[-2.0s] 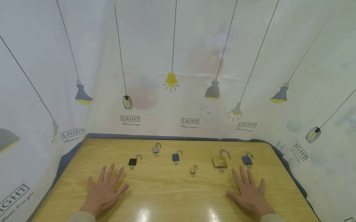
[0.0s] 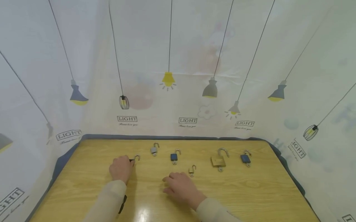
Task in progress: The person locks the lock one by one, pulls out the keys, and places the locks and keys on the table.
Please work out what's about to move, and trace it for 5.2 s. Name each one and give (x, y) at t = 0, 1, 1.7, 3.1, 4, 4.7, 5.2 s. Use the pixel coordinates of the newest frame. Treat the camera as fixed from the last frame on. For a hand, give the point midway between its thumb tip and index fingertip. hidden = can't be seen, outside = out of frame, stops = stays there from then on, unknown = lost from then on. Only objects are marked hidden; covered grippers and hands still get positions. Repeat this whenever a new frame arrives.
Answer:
black padlock: (132, 162) (133, 165) (154, 167) (175, 179) stops
small silver key of the black padlock: hidden (133, 171) (154, 174) (174, 186) stops
left hand: (134, 161) (136, 162) (156, 164) (175, 175) (180, 176) stops
right hand: (165, 182) (164, 186) (168, 182) (178, 165) stops

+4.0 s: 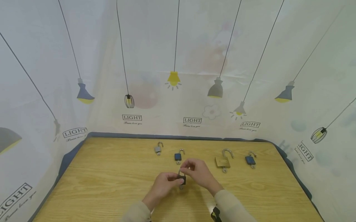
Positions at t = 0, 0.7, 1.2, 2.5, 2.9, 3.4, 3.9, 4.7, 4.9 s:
black padlock: (182, 179) (183, 180) (181, 179) (177, 172) (177, 173) (177, 173) (178, 172) (170, 170) (165, 171)
small silver key of the black padlock: (181, 187) (182, 187) (180, 187) (177, 180) (177, 180) (177, 181) (178, 180) (176, 186) (175, 186)
left hand: (184, 176) (184, 176) (183, 175) (178, 169) (179, 169) (179, 168) (179, 168) (172, 166) (167, 167)
right hand: (181, 166) (182, 169) (182, 167) (179, 176) (179, 177) (179, 177) (179, 177) (178, 186) (177, 187)

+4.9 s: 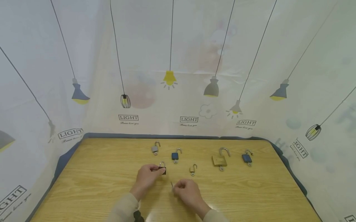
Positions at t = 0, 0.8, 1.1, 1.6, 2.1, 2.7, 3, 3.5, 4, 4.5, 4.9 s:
black padlock: (162, 170) (145, 174) (142, 176) (140, 177) stops
small silver key of the black padlock: (172, 185) (157, 191) (149, 193) (142, 191) (137, 189) (137, 193) stops
left hand: (165, 166) (147, 170) (144, 171) (141, 172) (135, 168) (132, 168) (133, 168) (138, 165) (147, 159) (153, 151) (158, 149)
right hand: (174, 186) (159, 191) (153, 192) (146, 192) (141, 190) (142, 188) (143, 188) (159, 181) (180, 178) (189, 178) (191, 177)

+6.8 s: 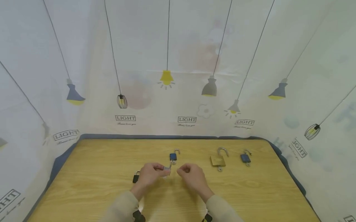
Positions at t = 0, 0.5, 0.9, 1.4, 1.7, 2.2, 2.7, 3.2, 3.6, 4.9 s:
silver padlock: (167, 170) (171, 176) (173, 178) (174, 179) (174, 178) (171, 177) stops
left hand: (169, 167) (174, 174) (175, 176) (176, 177) (175, 176) (174, 172) (172, 171) stops

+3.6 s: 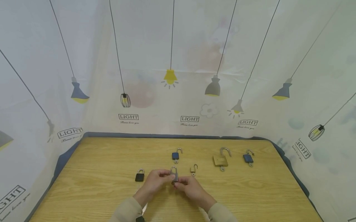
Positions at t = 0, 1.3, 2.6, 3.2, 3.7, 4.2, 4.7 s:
silver padlock: (174, 176) (173, 174) (159, 174) (153, 177) stops
small silver key of the silver padlock: (174, 183) (173, 181) (169, 188) (166, 189) (166, 189) (165, 189) (161, 190)
left hand: (176, 171) (174, 170) (162, 171) (155, 174) (154, 175) (152, 177) (151, 174)
right hand: (174, 180) (174, 178) (171, 188) (168, 189) (168, 190) (168, 190) (163, 190)

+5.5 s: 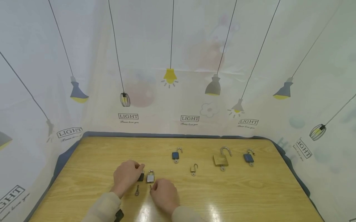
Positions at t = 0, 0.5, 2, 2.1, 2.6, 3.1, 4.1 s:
left hand: (145, 164) (145, 165) (156, 163) (159, 163) (170, 159) (177, 155) (176, 160)
right hand: (155, 188) (154, 188) (173, 180) (180, 178) (199, 173) (202, 171) (202, 171)

